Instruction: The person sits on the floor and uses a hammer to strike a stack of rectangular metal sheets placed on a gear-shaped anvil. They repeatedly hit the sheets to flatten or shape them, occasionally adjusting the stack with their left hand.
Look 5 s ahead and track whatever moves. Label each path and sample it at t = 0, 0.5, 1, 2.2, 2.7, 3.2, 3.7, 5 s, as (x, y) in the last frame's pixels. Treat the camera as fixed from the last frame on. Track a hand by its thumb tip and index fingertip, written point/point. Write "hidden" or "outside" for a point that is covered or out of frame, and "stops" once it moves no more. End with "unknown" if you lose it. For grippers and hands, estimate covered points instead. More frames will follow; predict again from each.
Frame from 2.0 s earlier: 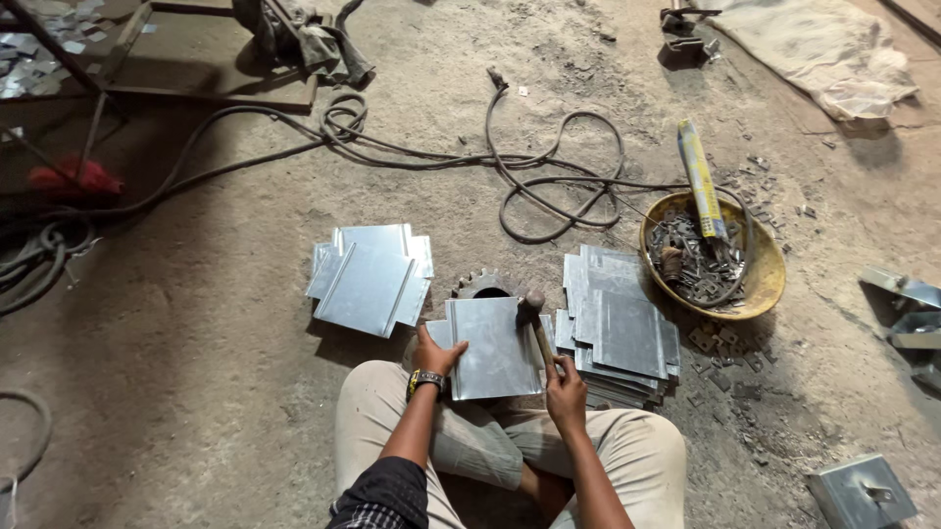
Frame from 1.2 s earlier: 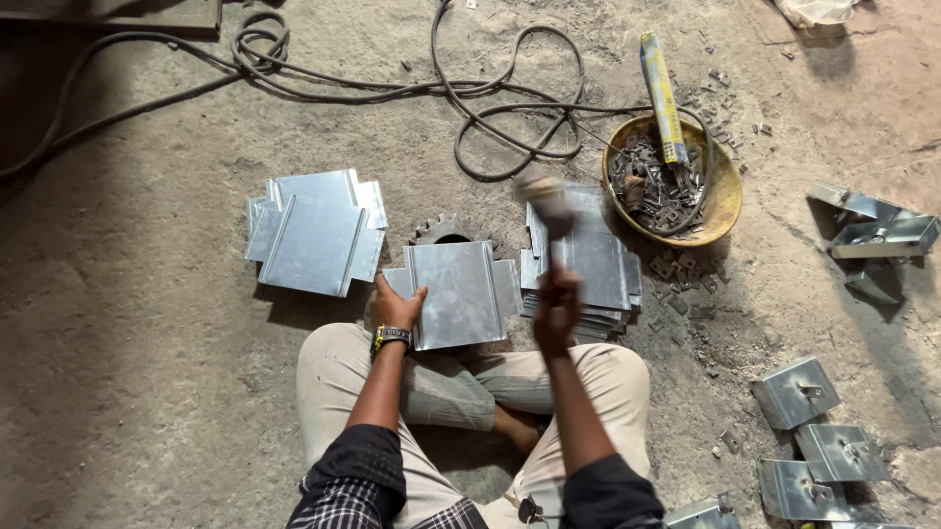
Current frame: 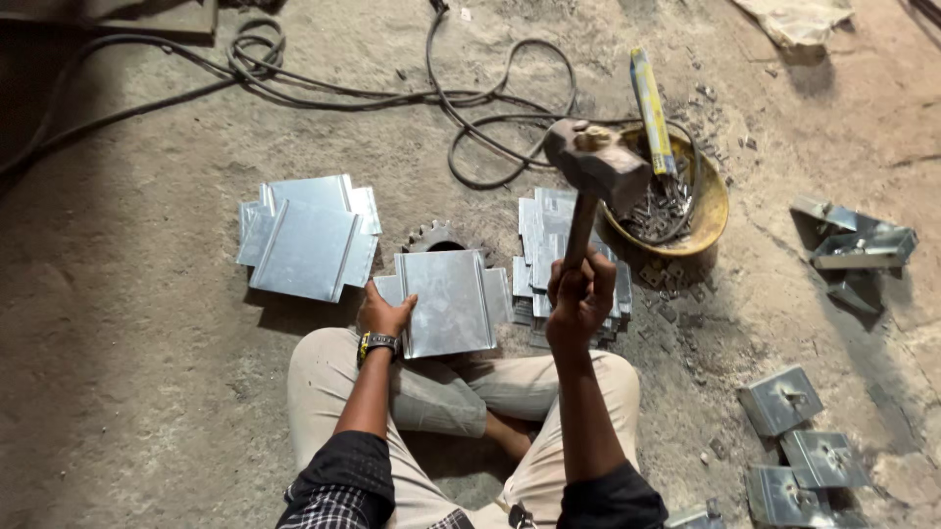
wooden-handled hammer: (588, 194) (524, 215) (498, 261) (554, 247) (526, 248) (515, 259) (501, 264) (555, 281)
left hand: (414, 297)/(371, 282) (415, 298)/(376, 286) (416, 296)/(374, 283) (415, 297)/(373, 284) (416, 294)/(374, 281) (415, 293)/(374, 281) (414, 295)/(374, 282) (498, 370)/(488, 361)
right hand: (575, 274)/(573, 259) (532, 288)/(532, 271) (513, 307)/(508, 296) (539, 307)/(537, 299) (537, 317)/(536, 296) (522, 313)/(521, 299) (514, 313)/(509, 303) (548, 329)/(547, 324)

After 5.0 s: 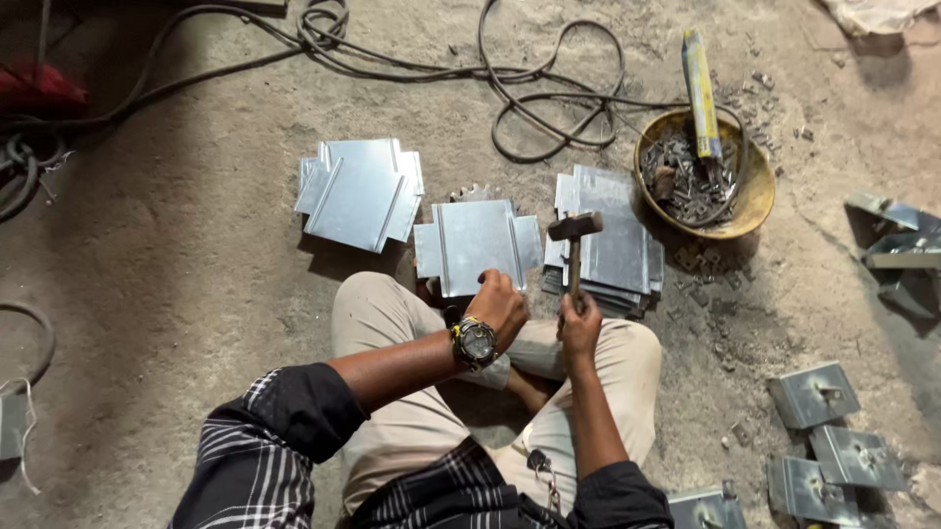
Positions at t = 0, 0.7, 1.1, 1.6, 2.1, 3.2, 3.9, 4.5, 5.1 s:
wooden-handled hammer: (575, 251) (585, 259) (562, 262) (552, 267) (551, 268) (672, 191) (612, 196) stops
notched metal sheet: (478, 248) (481, 246) (484, 251) (496, 258) (493, 262) (486, 267) stops
left hand: (511, 319)/(504, 311) (480, 289)/(490, 265) (472, 279)/(499, 256) (480, 270)/(450, 235) (466, 261)/(430, 249) (457, 263)/(419, 249) stops
right hand: (565, 295)/(565, 292) (579, 303)/(586, 297) (564, 309)/(575, 285) (557, 307)/(564, 283) (558, 311)/(565, 287) (603, 252)/(636, 223) (584, 257)/(598, 233) (599, 268)/(609, 243) (591, 262)/(605, 240)

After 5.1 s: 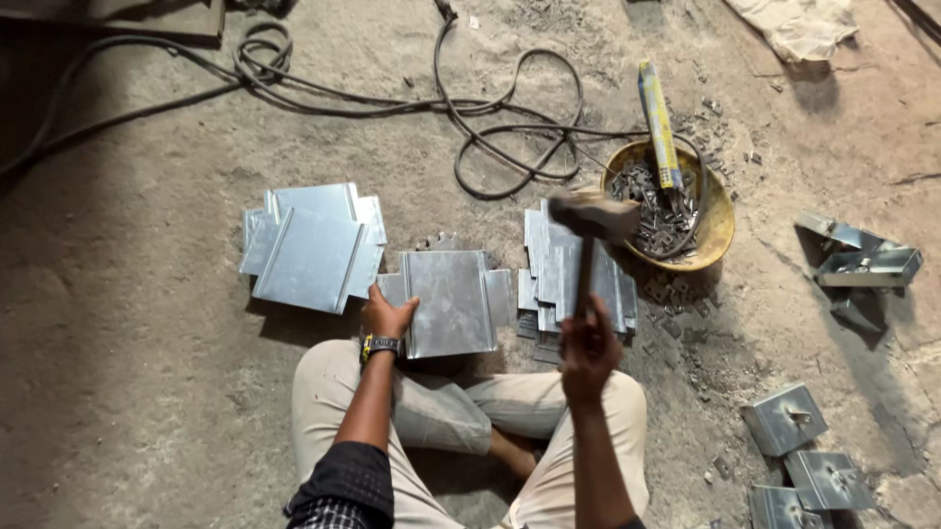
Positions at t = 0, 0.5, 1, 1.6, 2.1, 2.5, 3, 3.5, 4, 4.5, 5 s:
wooden-handled hammer: (588, 242) (518, 272) (563, 275) (605, 282) (651, 246) (516, 273) (554, 274) (850, 296) (607, 225) (509, 280) (847, 273)
notched metal sheet: (447, 303) (446, 300) (449, 296) (450, 294) (448, 290) (445, 289) (447, 282) (448, 281) (447, 277) (448, 271) (452, 270)
left hand: (417, 299)/(378, 285) (415, 296)/(380, 289) (416, 295)/(381, 290) (418, 294)/(384, 289) (416, 287)/(382, 286) (414, 285)/(380, 284) (414, 281)/(381, 280) (416, 276)/(383, 275) (416, 274)/(385, 275) stops
right hand: (571, 320)/(585, 295) (527, 322)/(525, 307) (538, 325)/(544, 297) (548, 322)/(555, 298) (603, 322)/(618, 296) (524, 328)/(525, 309) (534, 329)/(535, 302) (663, 334)/(702, 312) (583, 306)/(595, 287) (517, 333)/(514, 309) (660, 336)/(694, 312)

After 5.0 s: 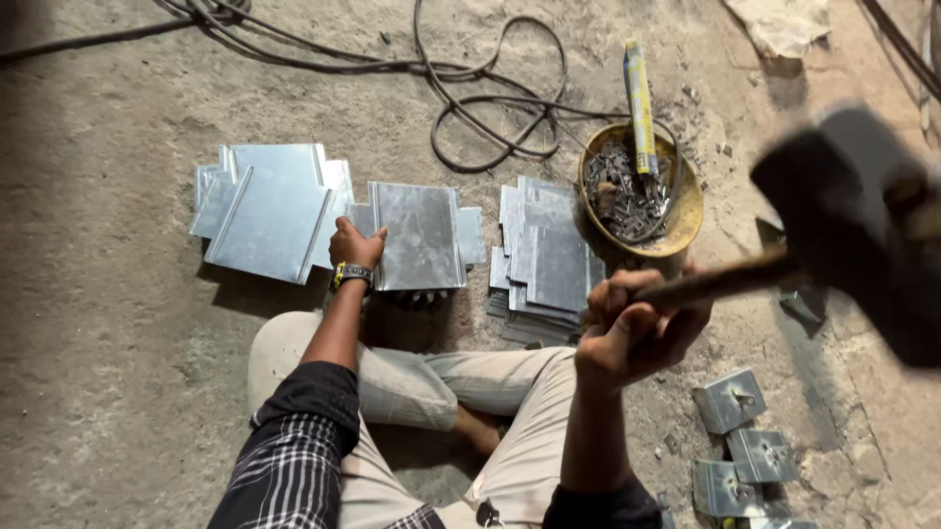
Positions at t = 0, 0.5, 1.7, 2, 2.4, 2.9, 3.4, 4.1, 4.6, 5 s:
wooden-handled hammer: (816, 257) (574, 215) (557, 236) (521, 222) (827, 293) (549, 216) (519, 240) (568, 234) (651, 208) (494, 250)
notched metal sheet: (418, 235) (414, 229) (420, 218) (417, 218) (418, 223) (415, 220) (418, 216) stops
left hand: (384, 232)/(348, 230) (384, 226)/(349, 223) (385, 215)/(349, 211) (386, 215)/(351, 212) (384, 218)/(349, 215) (384, 217)/(349, 214) (385, 214)/(349, 213) stops
right hand: (636, 310)/(670, 288) (553, 295)/(566, 270) (522, 308)/(531, 280) (523, 300)/(526, 277) (636, 338)/(681, 305) (535, 298)/(547, 271) (509, 300)/(514, 274) (522, 296)/(523, 289) (581, 304)/(615, 279) (494, 314)/(500, 289)

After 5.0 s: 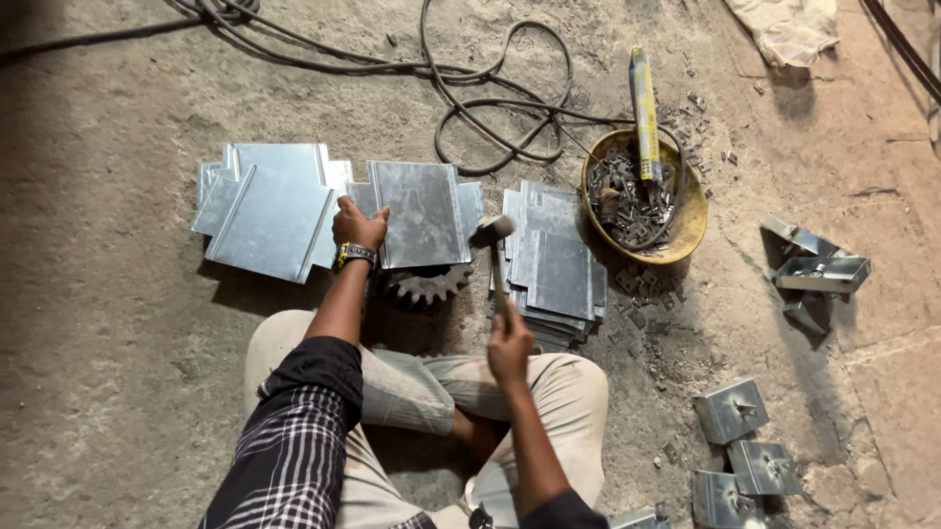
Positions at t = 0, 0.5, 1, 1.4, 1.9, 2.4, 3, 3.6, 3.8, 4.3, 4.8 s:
wooden-handled hammer: (496, 254) (528, 250) (559, 253) (528, 252) (508, 267) (485, 276) (490, 261) (494, 264) (482, 269) (498, 249) (505, 253)
notched metal sheet: (419, 215) (416, 214) (415, 218) (414, 219) (413, 217) (413, 217) (417, 231) (415, 232) (415, 232) (417, 244) (419, 242)
left hand: (387, 210)/(351, 208) (383, 211)/(348, 209) (382, 213)/(347, 212) (381, 214)/(346, 213) (381, 213)/(344, 212) (383, 215)/(344, 212) (385, 222)/(349, 214) (384, 225)/(347, 219) (383, 225)/(343, 215) (386, 236)/(347, 227) (387, 235)/(348, 225)
right hand: (495, 319)/(501, 294) (516, 313)/(523, 287) (532, 312)/(535, 298) (517, 319)/(531, 295) (505, 330)/(514, 302) (489, 334)/(493, 311) (493, 321)/(497, 297) (499, 327)/(509, 298) (490, 330)/(494, 304) (501, 320)/(515, 290) (506, 324)/(518, 290)

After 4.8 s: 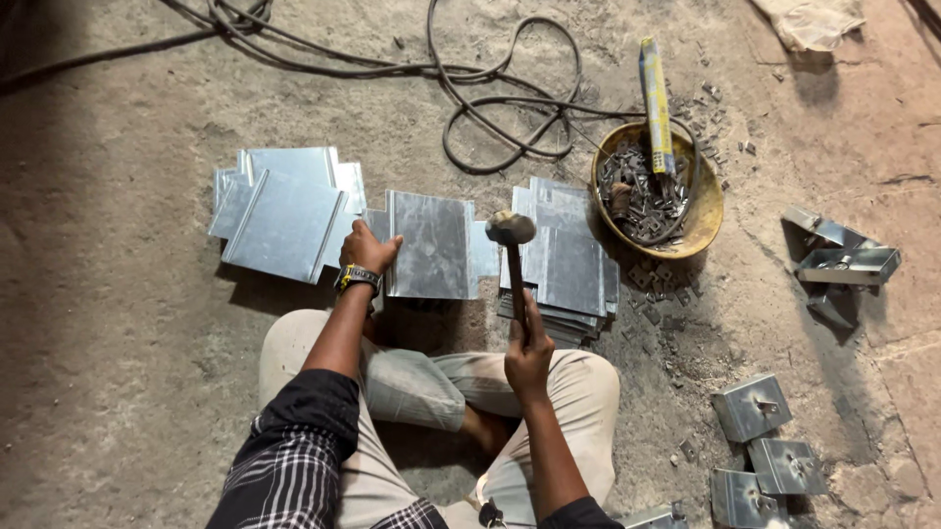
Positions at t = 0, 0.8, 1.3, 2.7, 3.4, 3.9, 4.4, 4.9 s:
wooden-handled hammer: (513, 254) (512, 252) (515, 262) (490, 268) (493, 258) (508, 246) (501, 239) (499, 239)
notched metal sheet: (431, 245) (431, 251) (430, 257) (430, 271) (429, 273) (430, 276) (427, 281) (420, 281)
left hand: (399, 240)/(363, 232) (400, 244)/(361, 234) (399, 246)/(361, 237) (399, 263)/(361, 255) (400, 267)/(363, 255) (397, 271)/(360, 259) (394, 274)/(358, 264) (387, 273)/(347, 264)
right hand: (517, 324)/(527, 291) (516, 321)/(527, 291) (519, 322)/(525, 298) (499, 325)/(504, 298) (507, 325)/(513, 301) (511, 317)/(520, 291) (506, 303)/(512, 281) (505, 299)/(508, 276)

